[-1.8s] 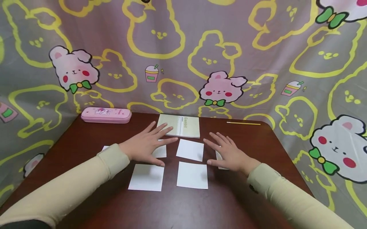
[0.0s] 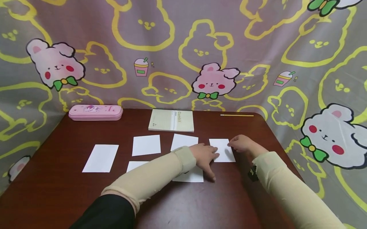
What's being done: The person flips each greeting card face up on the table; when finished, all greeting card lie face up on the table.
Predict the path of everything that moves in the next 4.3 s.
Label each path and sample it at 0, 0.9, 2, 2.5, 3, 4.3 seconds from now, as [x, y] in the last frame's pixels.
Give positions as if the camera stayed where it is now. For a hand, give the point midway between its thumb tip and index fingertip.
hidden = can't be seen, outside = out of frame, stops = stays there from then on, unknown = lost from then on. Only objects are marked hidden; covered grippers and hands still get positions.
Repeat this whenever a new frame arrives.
greeting card with plum blossoms: [222, 150] [223, 150] [217, 131] [216, 125] [214, 133] [217, 140]
left hand: [218, 167] [219, 163] [207, 131] [206, 128] [210, 137] [208, 137]
right hand: [229, 147] [230, 143] [229, 130] [230, 129] unknown

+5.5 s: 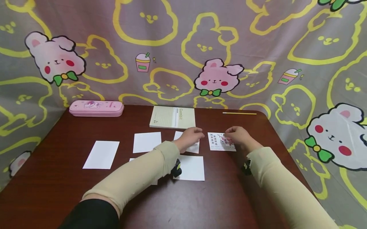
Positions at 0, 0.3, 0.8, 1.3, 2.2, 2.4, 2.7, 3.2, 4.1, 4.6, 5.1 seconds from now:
greeting card with pink carnations: [187, 142] [187, 142] [187, 142] [188, 141] [193, 131] [191, 129] [188, 127] [181, 140] [188, 125] [189, 136] [188, 140]
left hand: [203, 133] [193, 141] [189, 148] [190, 147] [184, 134] [182, 128] [179, 125] [181, 127] [176, 119] [178, 134] [180, 140]
right hand: [225, 136] [209, 137] [201, 136] [201, 135] [206, 130] [205, 129] [205, 128] [198, 135] [200, 131] [202, 135] [201, 141]

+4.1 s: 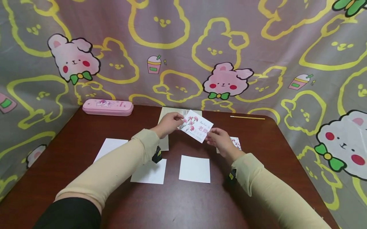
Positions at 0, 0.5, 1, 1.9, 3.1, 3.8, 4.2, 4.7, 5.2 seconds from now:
greeting card with pink carnations: [196, 126] [196, 137] [195, 142] stops
greeting card with red calligraphy 桃李满天下: [194, 169] [194, 169] [194, 169] [194, 169] [197, 169] [201, 161] [202, 147] [198, 147] [199, 157]
left hand: [184, 121] [186, 136] [187, 142] [186, 143] [192, 181] [193, 172] [191, 147] [186, 141] [185, 146]
right hand: [207, 134] [209, 138] [207, 143] [207, 144] [209, 164] [211, 153] [215, 147] [212, 149] [212, 157]

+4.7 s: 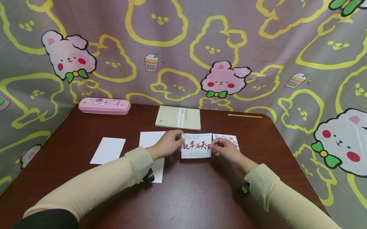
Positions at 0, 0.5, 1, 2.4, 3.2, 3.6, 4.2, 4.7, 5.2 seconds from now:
greeting card with red calligraphy 桃李满天下: [196, 146] [197, 155] [197, 164] [194, 168] stops
greeting card with red calligraphy 老师您辛苦了: [151, 139] [151, 139] [151, 139] [151, 139] [151, 139] [151, 139] [151, 139] [155, 135] [157, 129]
left hand: [185, 140] [184, 145] [183, 154] [168, 145] [149, 145] [150, 147] [149, 146] [150, 140] [146, 128]
right hand: [210, 147] [210, 155] [210, 165] [197, 145] [168, 132] [165, 135] [164, 134] [167, 132] [172, 131]

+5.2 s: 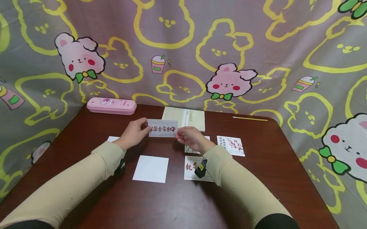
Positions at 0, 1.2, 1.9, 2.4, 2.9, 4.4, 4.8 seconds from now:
greeting card with red calligraphy 老师您辛苦了: [162, 128] [167, 120] [188, 130] [208, 142] [230, 158] [238, 169] [238, 169]
left hand: [151, 128] [154, 112] [173, 128] [192, 150] [216, 158] [190, 149] [154, 164]
right hand: [177, 132] [175, 135] [200, 132] [220, 140] [239, 158] [225, 155] [188, 160]

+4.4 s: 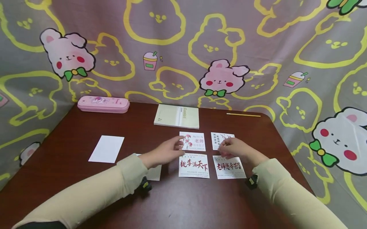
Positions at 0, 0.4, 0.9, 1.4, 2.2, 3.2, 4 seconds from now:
greeting card with sunflowers: [152, 171] [152, 171] [152, 171] [150, 168] [149, 167] [153, 144] [157, 136]
left hand: [184, 146] [147, 163] [146, 178] [150, 175] [150, 174] [140, 148] [144, 135]
right hand: [219, 152] [181, 158] [163, 166] [162, 164] [160, 162] [169, 142] [172, 136]

